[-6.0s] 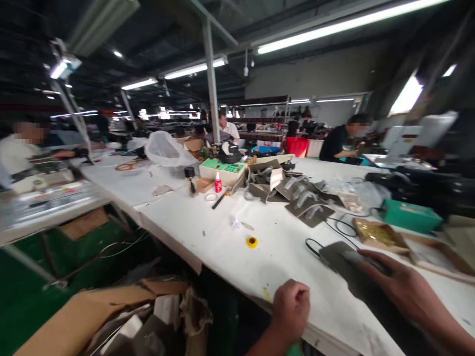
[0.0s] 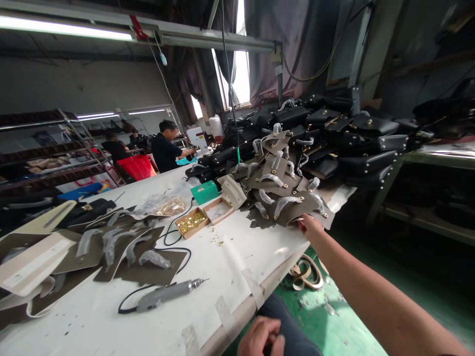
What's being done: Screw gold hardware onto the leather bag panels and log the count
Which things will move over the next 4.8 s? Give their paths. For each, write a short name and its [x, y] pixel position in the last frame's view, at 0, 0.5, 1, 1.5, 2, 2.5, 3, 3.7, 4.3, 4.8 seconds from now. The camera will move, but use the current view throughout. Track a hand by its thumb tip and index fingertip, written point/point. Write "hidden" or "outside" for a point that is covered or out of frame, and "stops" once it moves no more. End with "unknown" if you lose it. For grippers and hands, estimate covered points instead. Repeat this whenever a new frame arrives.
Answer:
olive leather panel with wrapped handle: [291, 208] [292, 207] [290, 201] [290, 206] [287, 200] [286, 204] [279, 209] [303, 226] [302, 230] [306, 242]
black notebook: hidden hidden hidden [299, 218] [296, 217] [296, 226] [292, 243] [285, 252] [254, 269] [240, 282]
white paper sheet: hidden hidden hidden hidden hidden [308, 230] [305, 248] [300, 262] [269, 275] [257, 290]
left hand: [284, 317]/[283, 308] [306, 243]/[307, 230] [303, 228]/[299, 212] [298, 226]/[295, 221] [293, 226]/[294, 215] [297, 240]/[297, 227] [299, 264]/[294, 240] [283, 275]/[287, 248] [248, 302]/[257, 265] [234, 315]/[244, 279]
right hand: [300, 209]/[299, 211] [297, 214]/[296, 219] [296, 217]/[302, 218] [316, 208]/[320, 205] [310, 196]/[305, 195] [298, 193]/[297, 193] [291, 200]/[291, 199] [323, 204]/[326, 203] [303, 218]/[309, 221] [312, 230]/[321, 231]

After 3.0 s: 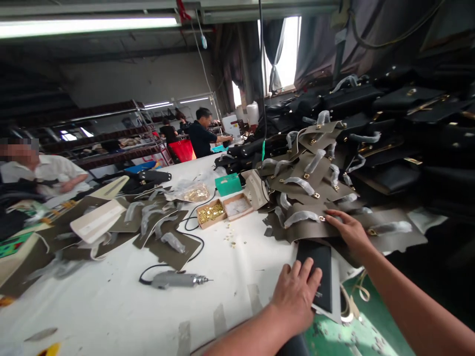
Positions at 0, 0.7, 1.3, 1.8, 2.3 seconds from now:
olive leather panel with wrapped handle: [306, 223] [337, 256] [334, 260] [337, 279] hidden
black notebook: [315, 274] [303, 282] [260, 292] [241, 300] [243, 298]
white paper sheet: [335, 289] [323, 304] [277, 306] [258, 318] [259, 326]
left hand: [321, 308]/[319, 272] [296, 311]/[308, 278] [246, 328]/[264, 289] [229, 334]/[246, 297] [233, 337]/[246, 298]
right hand: [325, 215]/[324, 212] [375, 232]/[381, 230] [339, 244]/[347, 247] [349, 265]/[363, 268] unknown

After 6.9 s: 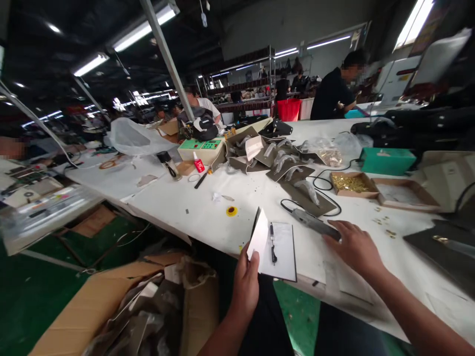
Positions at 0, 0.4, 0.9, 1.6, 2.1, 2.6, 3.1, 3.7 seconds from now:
black notebook: [269, 248] [269, 248] [265, 250] [271, 250] [272, 248] [271, 251] [271, 251] [260, 240]
gray electric screwdriver: [315, 223] [325, 223] [333, 227] stops
black pen: [272, 243] [272, 243] [276, 238] [310, 231] [266, 257] [337, 260] [380, 268] [295, 241]
white paper sheet: [258, 237] [255, 240] [251, 246] [253, 248] [255, 249] [311, 259] [355, 265] [355, 265]
left hand: [257, 252]/[256, 240] [254, 257]/[254, 252] [254, 260]/[253, 259] [255, 262]/[254, 261] [262, 267]/[257, 258] [257, 261]/[257, 260] [271, 267]/[272, 270] [262, 253]/[270, 261]
right hand: [326, 232]/[328, 222] [330, 232]/[333, 225] [285, 246]/[278, 230] [304, 240]/[304, 238] [262, 288]/[257, 260] [332, 280]/[324, 270] [358, 283]/[362, 263] [285, 258]/[285, 239]

